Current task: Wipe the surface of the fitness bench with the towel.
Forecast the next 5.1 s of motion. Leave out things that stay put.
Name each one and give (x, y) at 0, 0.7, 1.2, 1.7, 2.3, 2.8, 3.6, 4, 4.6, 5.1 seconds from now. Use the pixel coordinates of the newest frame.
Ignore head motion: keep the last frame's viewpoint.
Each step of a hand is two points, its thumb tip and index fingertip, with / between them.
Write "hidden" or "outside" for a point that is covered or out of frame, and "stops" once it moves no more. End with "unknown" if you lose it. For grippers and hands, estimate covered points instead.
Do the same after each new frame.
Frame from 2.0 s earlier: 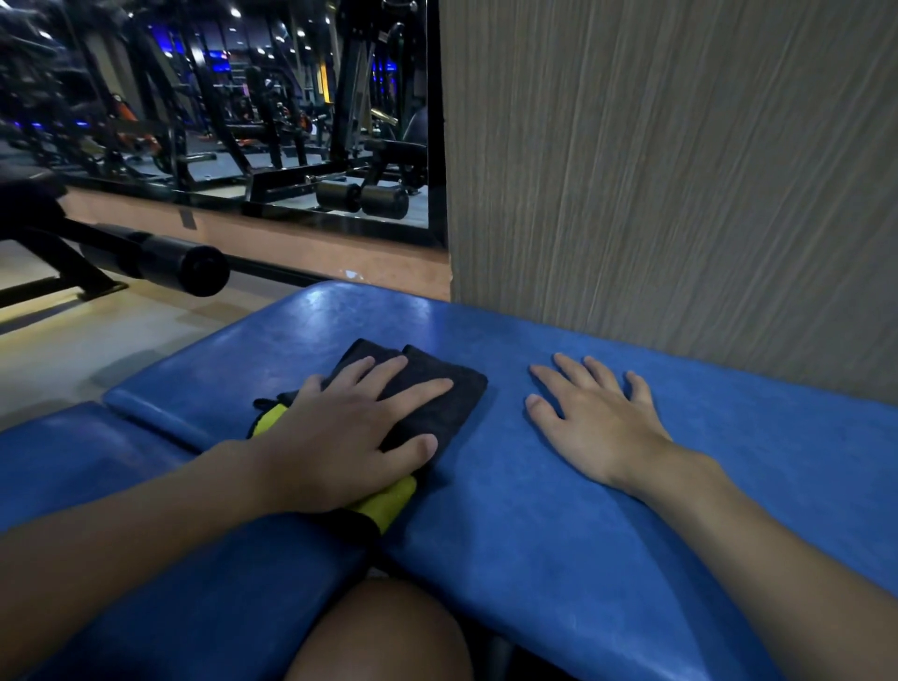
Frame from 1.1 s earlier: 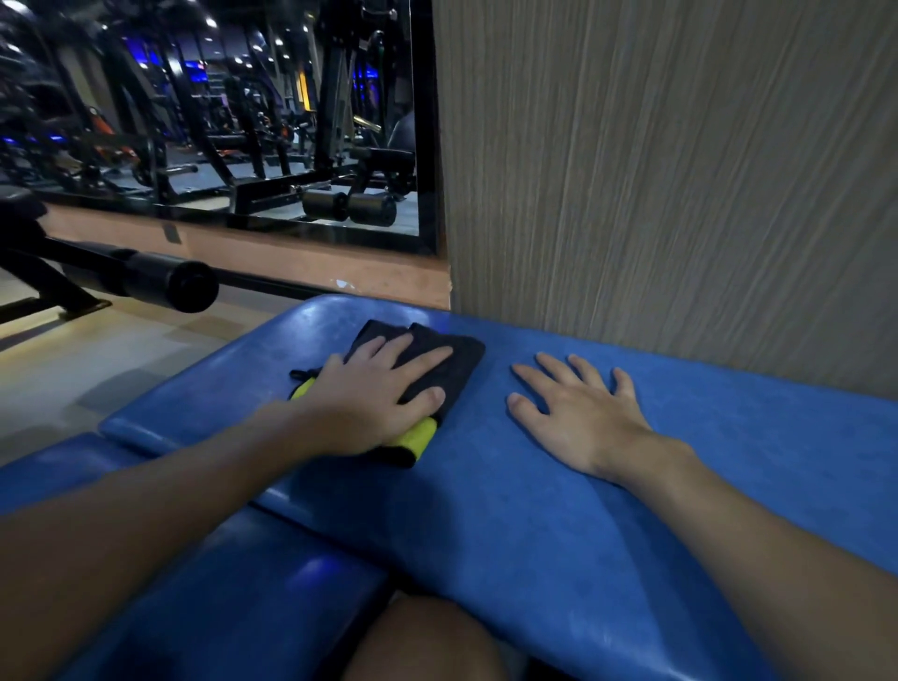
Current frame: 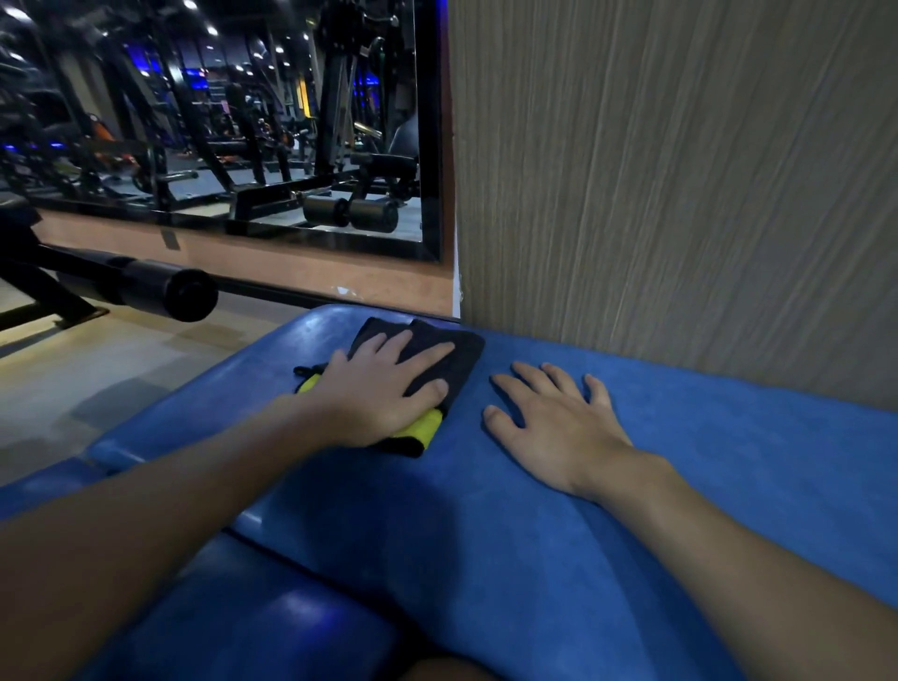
dark gray and yellow towel: (397, 382) (374, 380) (380, 363) (288, 440) (377, 341) (264, 436) (332, 354) (243, 425) (339, 328) (365, 346)
left hand: (446, 383)/(450, 340) (424, 377)/(429, 335) (422, 366)/(428, 329) (341, 449)/(373, 387) (416, 341)/(419, 311) (304, 448)/(343, 389) (366, 355)/(378, 325) (280, 421)/(315, 376) (374, 320)/(373, 297) (412, 341)/(409, 311)
right hand: (488, 402)/(491, 370) (460, 397)/(475, 364) (465, 396)/(474, 364) (448, 390)/(458, 367) (446, 395)/(451, 364) (436, 387)/(448, 367) (419, 390)/(429, 361) (420, 390)/(429, 361) (419, 390)/(426, 362) (524, 403)/(534, 371)

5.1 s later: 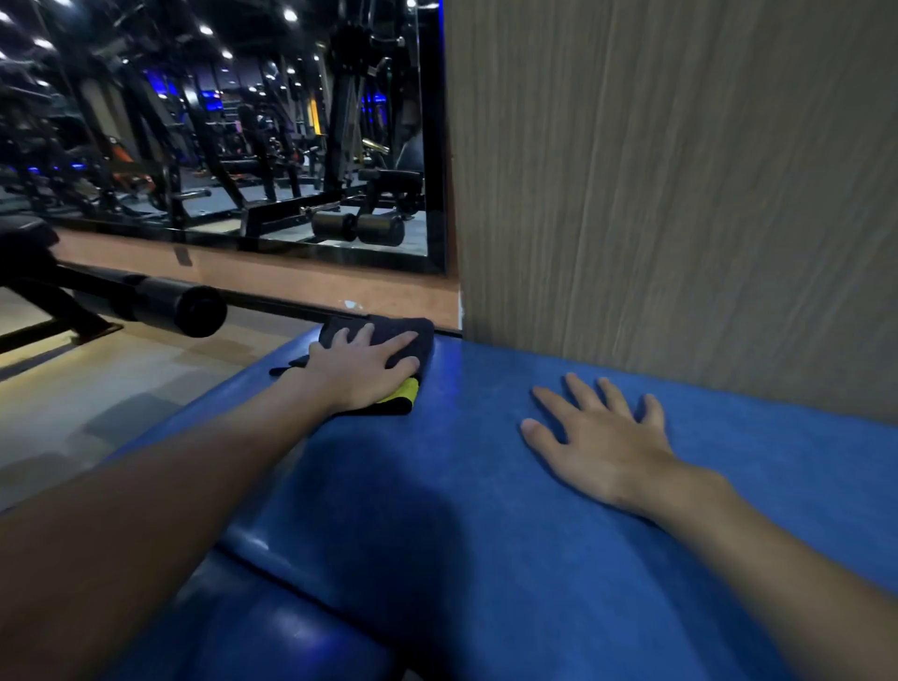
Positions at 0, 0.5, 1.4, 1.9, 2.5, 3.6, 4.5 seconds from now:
dark gray and yellow towel: (368, 364) (444, 375) (634, 423) (775, 453) outside outside outside
left hand: (414, 358)/(411, 328) (498, 373)/(493, 341) (713, 428)/(692, 380) (891, 469)/(849, 411) outside outside outside
right hand: (524, 421)/(535, 387) (606, 434)/(616, 396) (861, 471)/(827, 426) outside outside outside outside

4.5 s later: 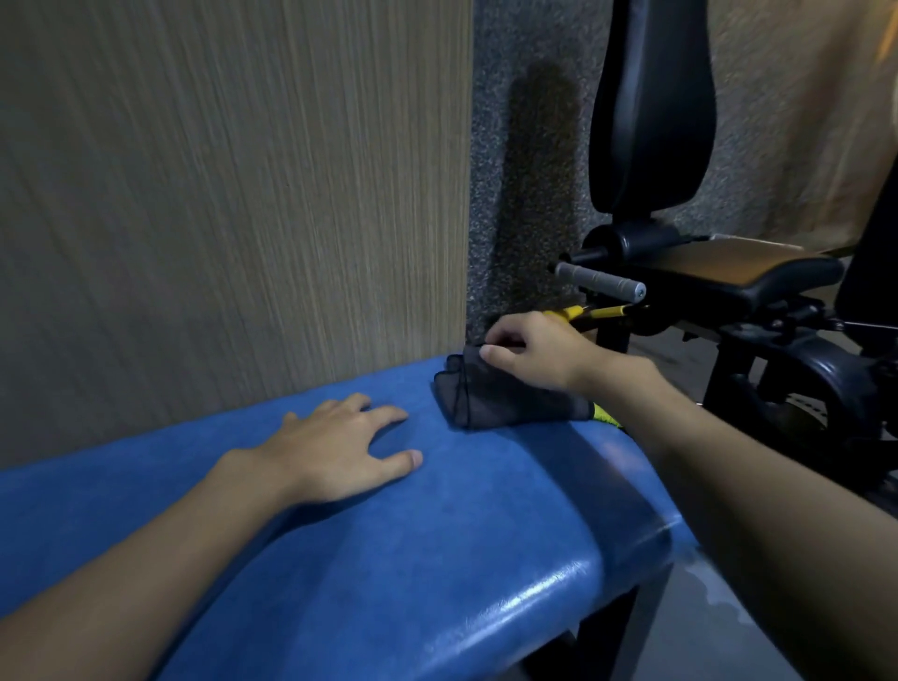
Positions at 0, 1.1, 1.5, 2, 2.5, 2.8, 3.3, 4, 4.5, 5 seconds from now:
dark gray and yellow towel: (516, 390) (430, 428) (348, 450) (197, 486) (72, 520) outside outside outside hidden hidden
left hand: (422, 454)/(406, 411) (213, 526)/(223, 467) (63, 582)/(120, 512) outside outside outside unknown
right hand: (475, 344)/(481, 344) (377, 420)/(397, 389) (288, 442)/(317, 408) (113, 488)/(157, 443) outside/(20, 483) outside outside outside unknown

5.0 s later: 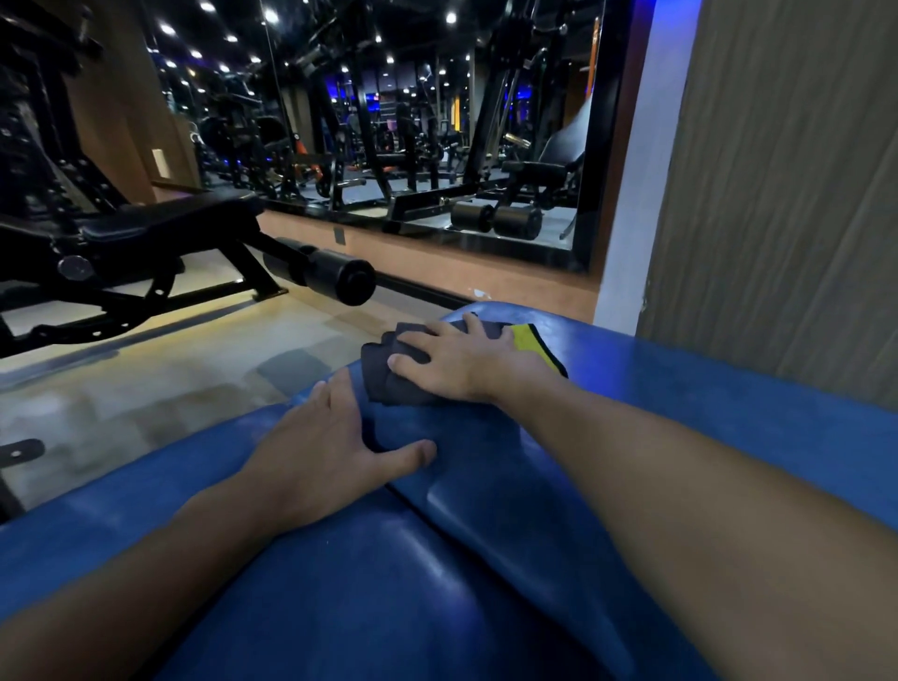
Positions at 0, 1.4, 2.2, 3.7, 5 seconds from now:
dark gray and yellow towel: (457, 364) (743, 503) outside hidden hidden
left hand: (434, 447)/(377, 393) (587, 522)/(539, 445) (864, 651)/(753, 518) unknown
right hand: (388, 359)/(399, 334) (634, 491)/(616, 424) outside unknown

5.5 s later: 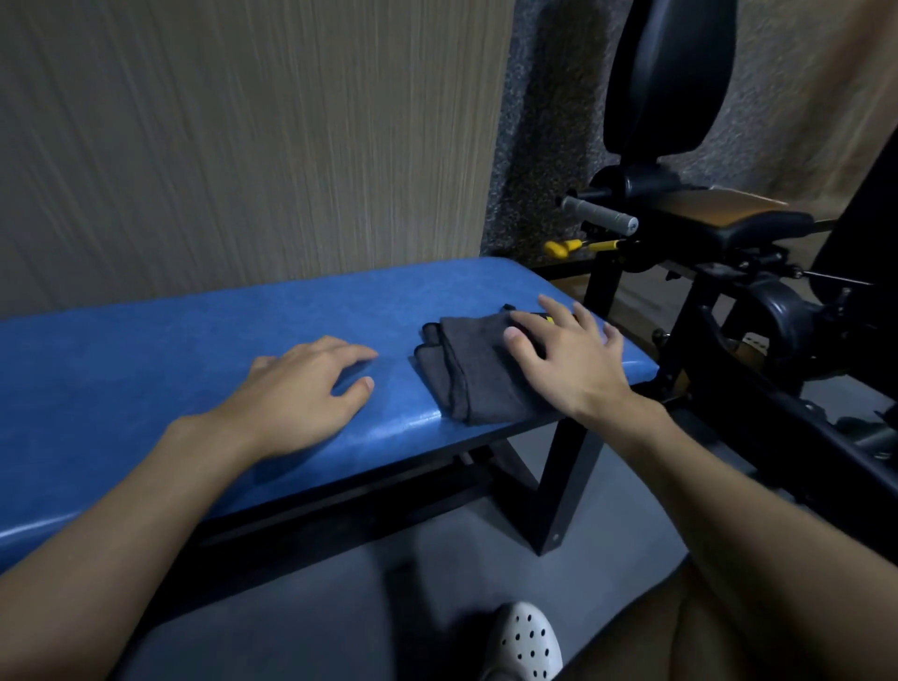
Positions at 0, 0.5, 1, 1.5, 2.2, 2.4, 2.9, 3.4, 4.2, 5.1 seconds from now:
dark gray and yellow towel: (505, 368) (395, 396) (360, 390) (252, 420) outside outside outside outside outside outside
left hand: (370, 377)/(373, 349) (381, 325)/(387, 306) (427, 392)/(416, 344) (329, 398)/(297, 355) (62, 458)/(74, 391) outside outside outside outside unknown
right hand: (505, 332)/(505, 313) (415, 340)/(407, 324) (465, 332)/(467, 363) (357, 359)/(353, 351) (117, 416)/(126, 389) (34, 438)/(46, 398) outside outside outside outside

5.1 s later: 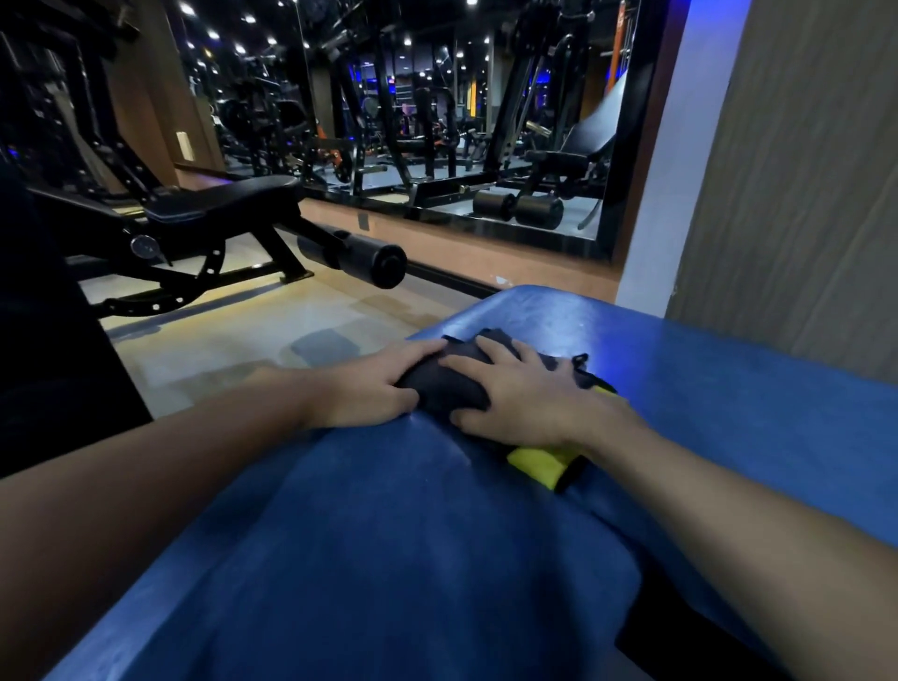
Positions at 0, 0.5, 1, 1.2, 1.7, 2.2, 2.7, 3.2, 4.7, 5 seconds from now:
dark gray and yellow towel: (505, 404) (621, 474) (805, 607) (829, 631) outside outside outside outside hidden hidden
left hand: (419, 401)/(447, 343) (456, 419)/(487, 388) (573, 475)/(600, 430) (642, 542)/(661, 472) (719, 671)/(682, 473) (764, 631)/(801, 524) (824, 680)/(895, 573) outside unknown
right hand: (450, 413)/(437, 353) (548, 461)/(534, 390) (665, 608)/(645, 472) (711, 654)/(698, 509) outside/(770, 552) outside outside outside unknown

